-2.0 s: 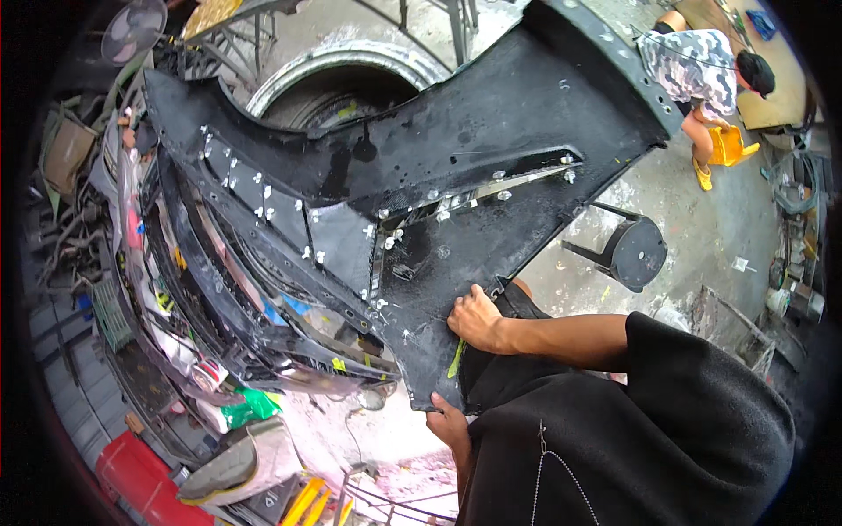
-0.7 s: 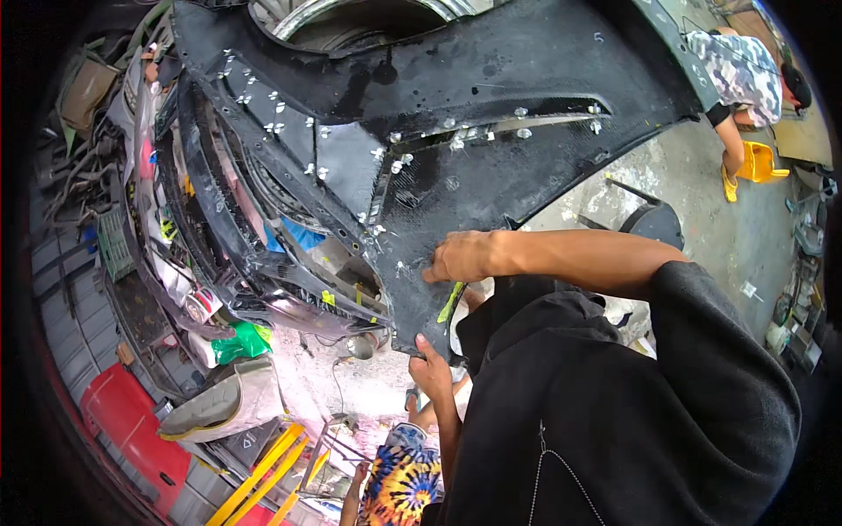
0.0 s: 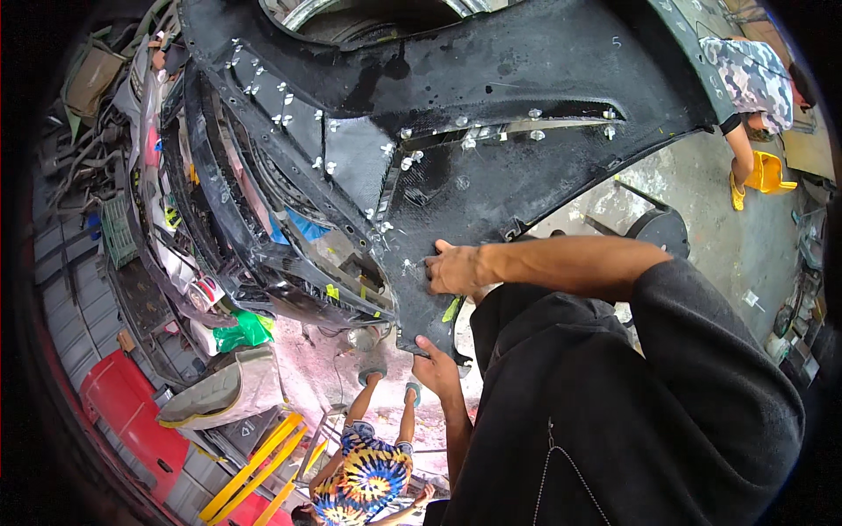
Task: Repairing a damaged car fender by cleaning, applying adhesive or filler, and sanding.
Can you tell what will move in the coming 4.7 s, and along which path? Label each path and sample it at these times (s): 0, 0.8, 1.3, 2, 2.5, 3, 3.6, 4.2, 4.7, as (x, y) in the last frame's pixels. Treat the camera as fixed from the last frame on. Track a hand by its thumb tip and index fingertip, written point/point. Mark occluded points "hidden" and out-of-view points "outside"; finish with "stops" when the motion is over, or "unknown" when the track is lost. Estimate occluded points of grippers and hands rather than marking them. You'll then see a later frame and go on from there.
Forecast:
small dark sandpaper piece: (429, 272) hidden hidden hidden hidden (448, 281) (443, 278) (455, 254) (444, 271)
left hand: (420, 334)/(425, 339) (421, 328)/(427, 335) (430, 319)/(437, 329) (425, 334)/(430, 345) stops
right hand: (456, 294)/(442, 294) (457, 297)/(453, 291) (473, 325)/(468, 307) (449, 289)/(438, 286) (458, 300)/(456, 296) stops

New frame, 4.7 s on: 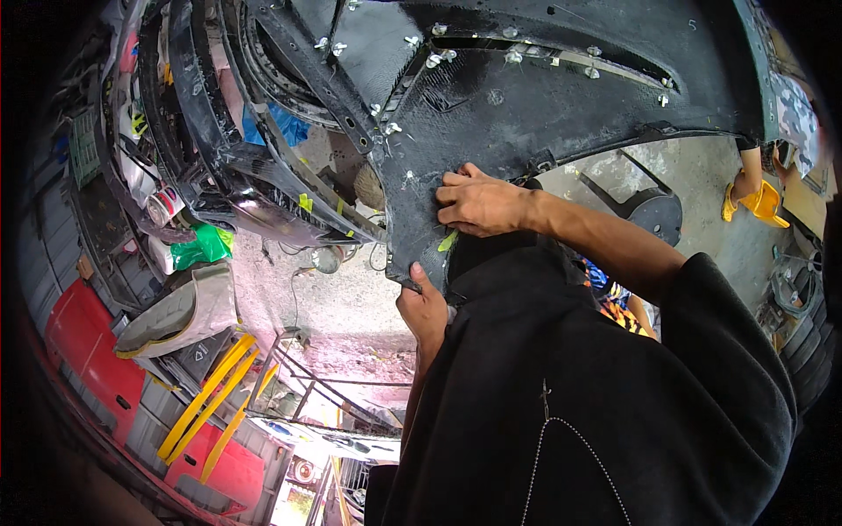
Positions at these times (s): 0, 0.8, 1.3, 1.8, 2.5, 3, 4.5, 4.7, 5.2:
small dark sandpaper piece: (443, 195) (437, 197) (442, 188) (454, 184) (444, 185) (447, 184) (452, 169) (466, 166) (450, 167)
left hand: (415, 263)/(420, 269) (417, 262)/(423, 270) (417, 262)/(419, 269) (415, 261)/(422, 268) (421, 259)/(431, 271) (427, 258)/(433, 269) (425, 257)/(434, 268) (427, 258)/(433, 267) (430, 254)/(435, 261)
right hand: (458, 230)/(452, 224) (455, 236)/(445, 229) (473, 241)/(462, 227) (458, 235)/(454, 226) (464, 237)/(456, 227) (475, 227)/(465, 211) (473, 196)/(463, 198) (481, 206)/(472, 203) (477, 200)/(464, 198)

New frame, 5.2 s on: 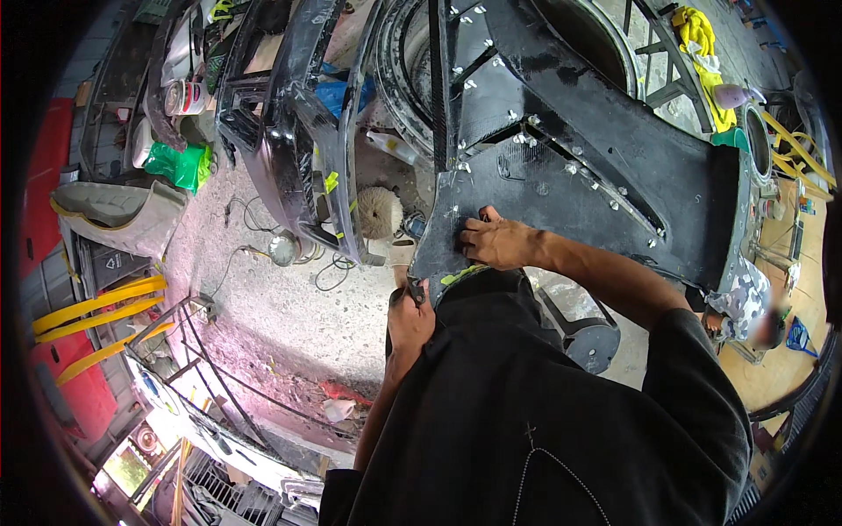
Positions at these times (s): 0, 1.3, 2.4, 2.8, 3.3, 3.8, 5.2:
small dark sandpaper piece: (474, 224) (469, 230) (481, 214) (491, 212) (508, 211) (514, 231) (504, 218)
right hand: (482, 259)/(471, 253) (491, 256)/(473, 254) (494, 243)/(490, 243) (495, 247)/(490, 245) (508, 241)/(507, 237) stops

